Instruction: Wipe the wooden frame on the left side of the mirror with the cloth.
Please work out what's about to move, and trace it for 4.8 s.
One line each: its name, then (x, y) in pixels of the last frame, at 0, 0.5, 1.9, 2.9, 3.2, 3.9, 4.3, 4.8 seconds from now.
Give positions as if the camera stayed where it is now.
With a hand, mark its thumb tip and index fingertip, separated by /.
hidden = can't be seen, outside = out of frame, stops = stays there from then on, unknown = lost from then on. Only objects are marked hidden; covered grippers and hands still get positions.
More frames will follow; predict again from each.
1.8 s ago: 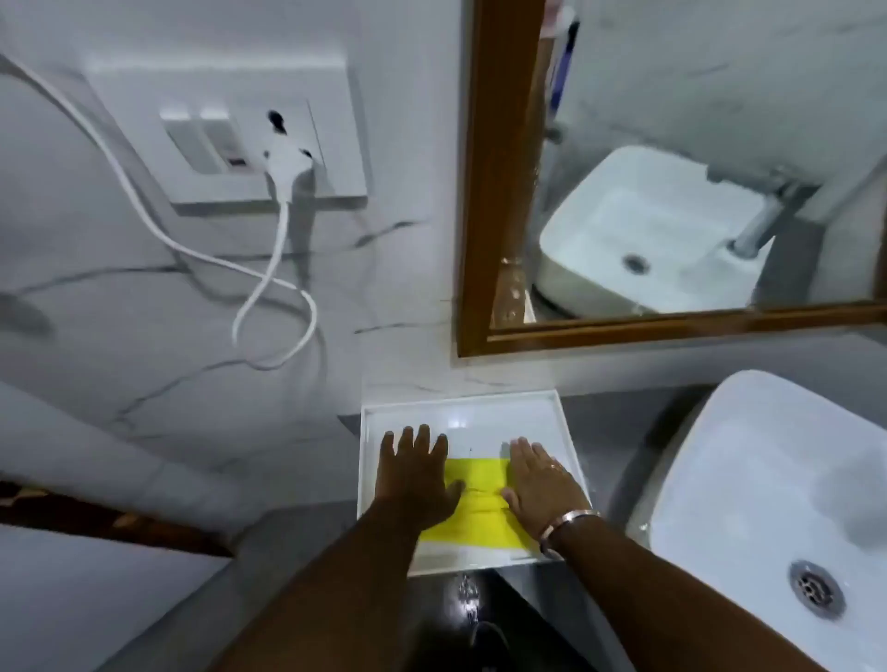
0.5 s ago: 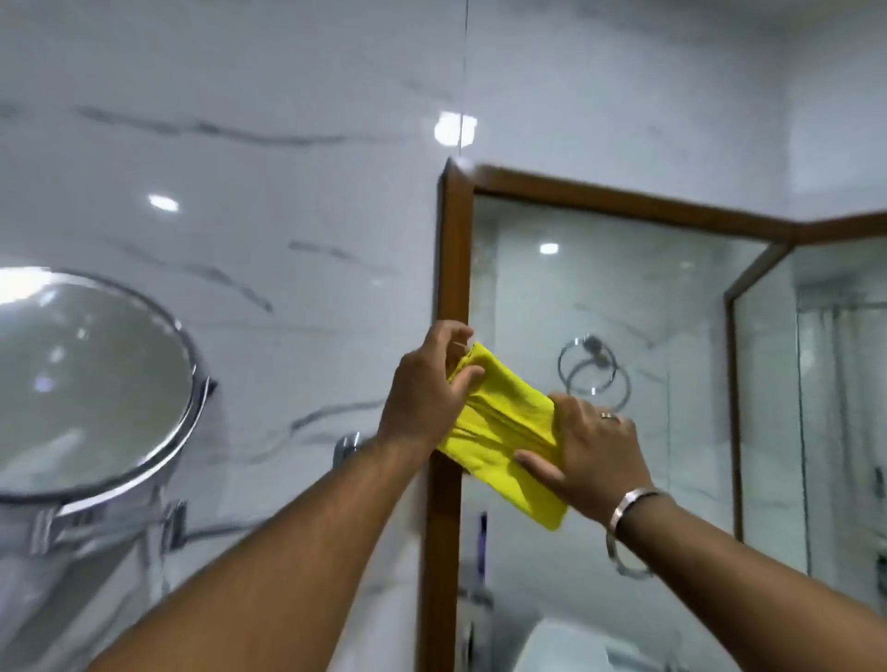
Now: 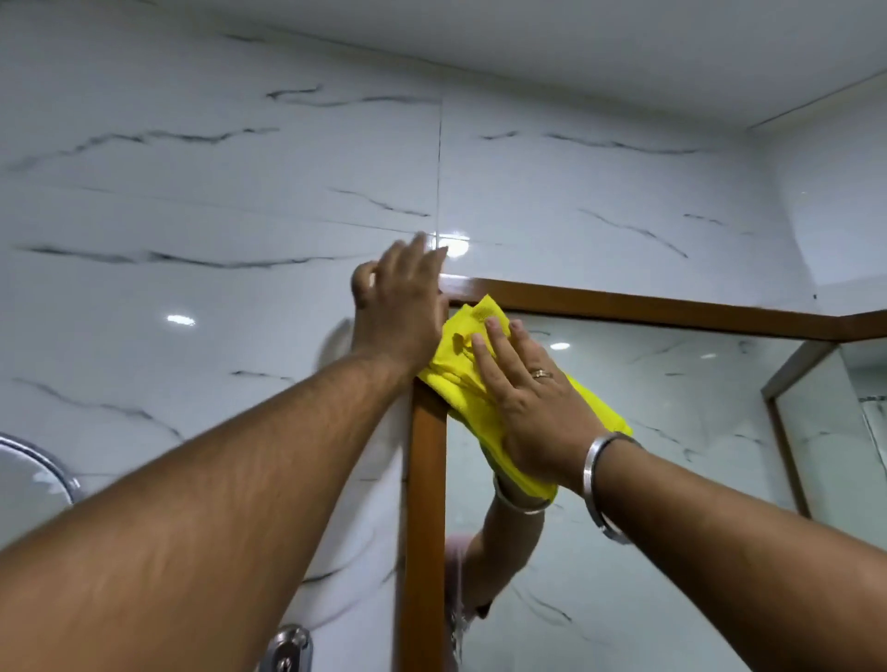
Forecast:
yellow cloth: (496, 395) (485, 388) (492, 398) (456, 498) (475, 601) (494, 635) (475, 384) outside
left hand: (444, 295)/(442, 244) (378, 427)/(360, 362) (379, 513)/(367, 435) (374, 515)/(363, 436) (375, 523)/(363, 444) (372, 522)/(361, 444) (373, 519)/(357, 436) (378, 600)/(358, 507)
right hand: (495, 410)/(478, 336) (467, 360)/(480, 305) (483, 357)/(484, 300) (440, 480)/(446, 408) (480, 610)/(445, 561) (497, 647)/(455, 619) (478, 370)/(463, 314) outside

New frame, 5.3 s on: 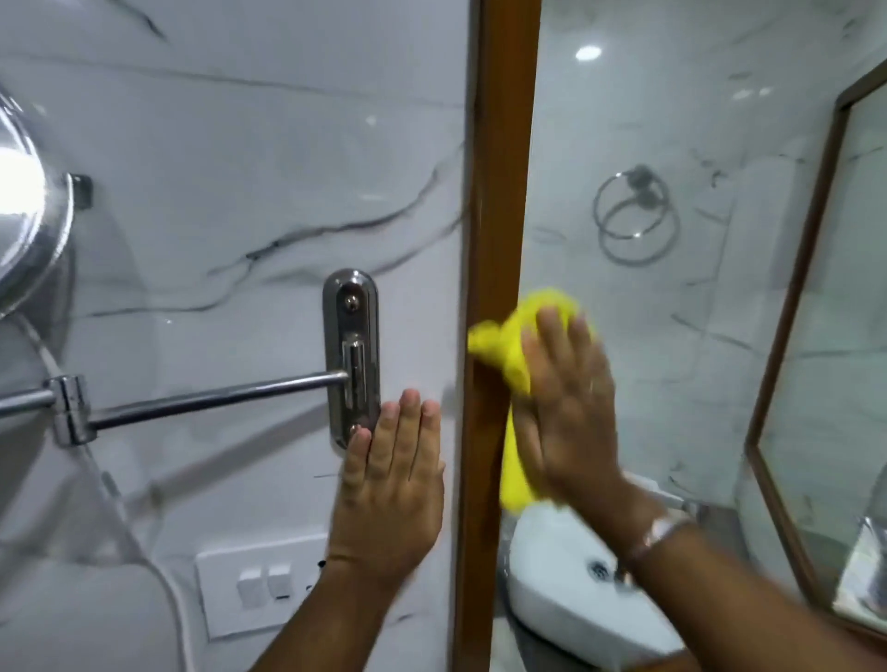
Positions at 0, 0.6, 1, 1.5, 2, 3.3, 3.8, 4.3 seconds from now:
yellow cloth: (527, 388) (517, 383) outside (522, 365) outside (746, 599) (578, 650) (560, 651)
left hand: (433, 452)/(423, 396) (438, 456)/(429, 403) (434, 457)/(435, 406) (438, 460)/(440, 407) (432, 457)/(438, 405) (460, 433)/(439, 376) (449, 435)/(444, 378) (451, 435)/(445, 379)
right hand: (520, 388)/(527, 326) (524, 374)/(531, 304) outside/(495, 667) (532, 370)/(536, 303) (480, 670)/(531, 629) (767, 605)/(775, 618) (619, 633)/(642, 662) (577, 636)/(603, 636)

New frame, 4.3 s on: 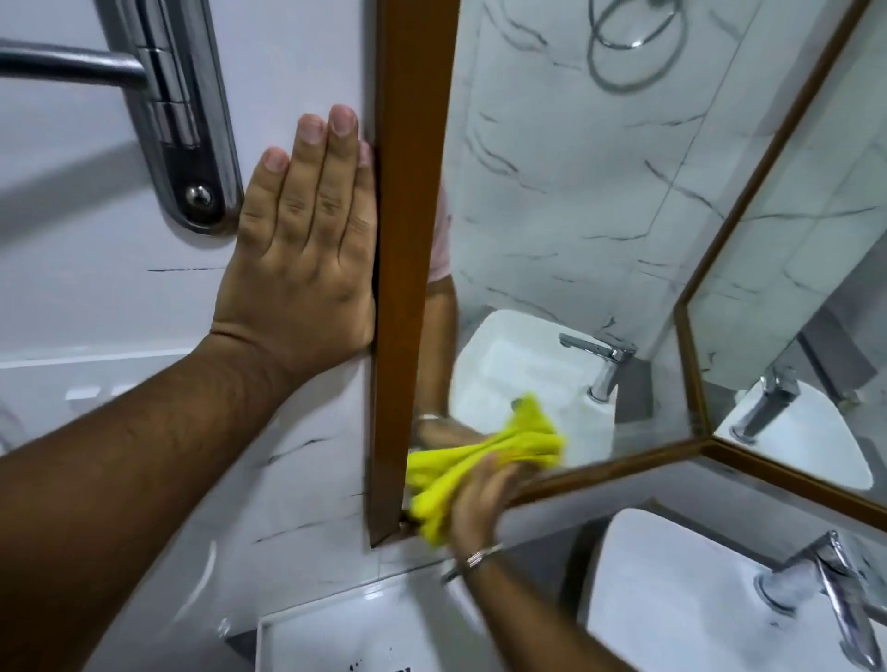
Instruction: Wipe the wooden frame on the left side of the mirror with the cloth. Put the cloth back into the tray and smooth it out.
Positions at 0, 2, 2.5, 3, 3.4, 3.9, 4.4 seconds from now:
yellow cloth: (478, 468) (434, 434) (451, 455) (466, 473) (393, 509) outside outside
left hand: (364, 233)/(347, 129) (347, 258)/(348, 161) (357, 264)/(346, 176) (354, 262)/(343, 178) (353, 262)/(351, 178) (360, 594)/(390, 531) outside/(392, 658)
right hand: (496, 457)/(520, 457) (411, 438)/(436, 378) unknown

